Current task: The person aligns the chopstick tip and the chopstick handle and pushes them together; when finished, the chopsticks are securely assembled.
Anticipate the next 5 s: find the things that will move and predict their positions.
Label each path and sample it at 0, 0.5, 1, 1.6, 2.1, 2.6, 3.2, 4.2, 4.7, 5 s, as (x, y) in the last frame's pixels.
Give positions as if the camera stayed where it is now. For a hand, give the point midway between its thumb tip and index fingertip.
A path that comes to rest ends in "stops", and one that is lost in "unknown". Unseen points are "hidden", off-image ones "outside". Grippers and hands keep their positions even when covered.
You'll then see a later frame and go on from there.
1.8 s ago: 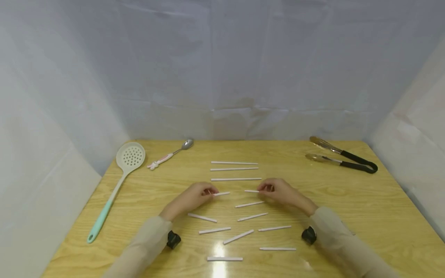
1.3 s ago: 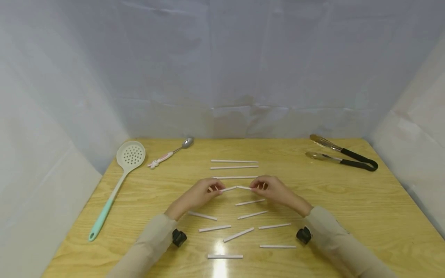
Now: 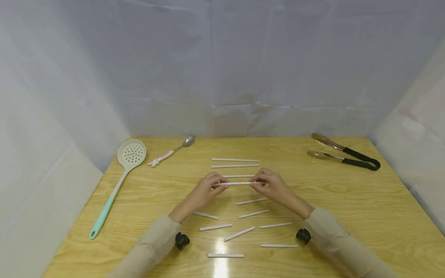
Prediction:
white chopstick handle: (204, 215) (204, 215) (204, 215) (204, 215) (204, 215) (204, 215) (204, 215) (204, 215) (204, 215) (212, 207)
left hand: (223, 183) (222, 184) (222, 182) (217, 181) (214, 183) (213, 184) (213, 183) (203, 206) (200, 212) (207, 205)
right hand: (243, 183) (242, 183) (241, 182) (248, 180) (248, 180) (246, 180) (247, 181) (246, 198) stops

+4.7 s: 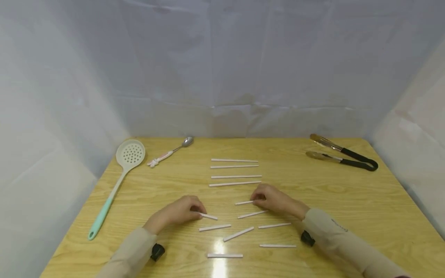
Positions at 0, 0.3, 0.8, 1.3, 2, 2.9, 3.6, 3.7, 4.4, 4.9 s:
white chopstick handle: (204, 215) (211, 207) (220, 196) (222, 194) (224, 194) (226, 193) (227, 193) (227, 192) (228, 193) (224, 191)
white chopstick tip: (250, 202) (249, 199) (246, 192) (248, 191) (250, 190) (252, 192) (253, 193) (252, 192) (254, 192) (251, 190)
left hand: (199, 213) (206, 205) (216, 196) (216, 194) (216, 193) (223, 194) (225, 193) (224, 193) (218, 192) (215, 191)
right hand: (246, 200) (245, 197) (243, 191) (244, 191) (247, 188) (244, 192) (244, 192) (243, 192) (253, 191) (249, 188)

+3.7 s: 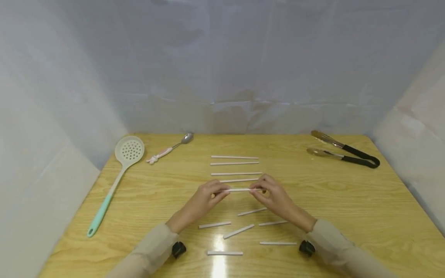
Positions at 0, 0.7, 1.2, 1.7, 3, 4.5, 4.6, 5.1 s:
white chopstick handle: (215, 225) (215, 225) (215, 225) (215, 225) (215, 225) (215, 225) (215, 224) (220, 213)
left hand: (224, 190) (218, 190) (215, 189) (215, 189) (211, 187) (212, 222) (212, 222) (213, 211)
right hand: (244, 189) (254, 188) (249, 186) (249, 186) (250, 183) (250, 210) (250, 210) (248, 207)

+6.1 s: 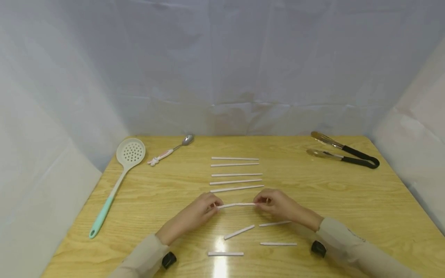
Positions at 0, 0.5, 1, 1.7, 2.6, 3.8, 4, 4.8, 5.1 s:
white chopstick handle: (222, 206) (225, 200) stops
left hand: (216, 205) (221, 200) (223, 200) (223, 201) (218, 197) (217, 197) (217, 197) (225, 209) (232, 220)
right hand: (248, 202) (245, 199) (244, 198) (245, 199) (252, 196) (250, 194) (250, 194) (258, 200) (261, 211)

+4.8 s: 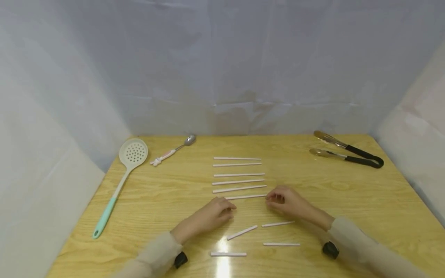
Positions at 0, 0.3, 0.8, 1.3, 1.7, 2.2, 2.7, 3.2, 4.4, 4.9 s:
white chopstick handle: (242, 232) (242, 232) (242, 232) (241, 229) (241, 218) (241, 215) (240, 215) (238, 213) (238, 210) (237, 207)
white chopstick tip: (278, 224) (278, 224) (273, 223) (273, 222) (271, 213) (269, 211) (267, 212) (266, 210) (266, 208) (265, 205)
left hand: (228, 209) (234, 221) (234, 227) (233, 226) (231, 217) (232, 215) (231, 215) (232, 211) (233, 208) (233, 205)
right hand: (260, 200) (264, 211) (264, 221) (264, 220) (261, 211) (258, 209) (257, 210) (257, 209) (255, 207) (255, 205)

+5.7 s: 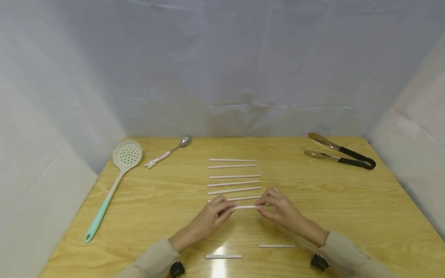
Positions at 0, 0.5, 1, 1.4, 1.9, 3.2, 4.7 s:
white chopstick handle: (233, 208) (231, 209) (226, 209) (221, 212) (218, 211) stops
white chopstick tip: (260, 206) (259, 207) (255, 208) (250, 212) (248, 210) stops
white chopstick handle: (224, 256) (224, 256) (224, 256) (224, 256) (224, 256) (224, 256) (227, 239)
white chopstick tip: (277, 246) (277, 246) (277, 246) (277, 246) (277, 246) (277, 246) (267, 233)
left hand: (230, 206) (225, 205) (217, 207) (213, 210) (211, 210) (216, 229) (219, 238)
right hand: (249, 205) (251, 205) (249, 207) (246, 211) (243, 208) (255, 228) (256, 232)

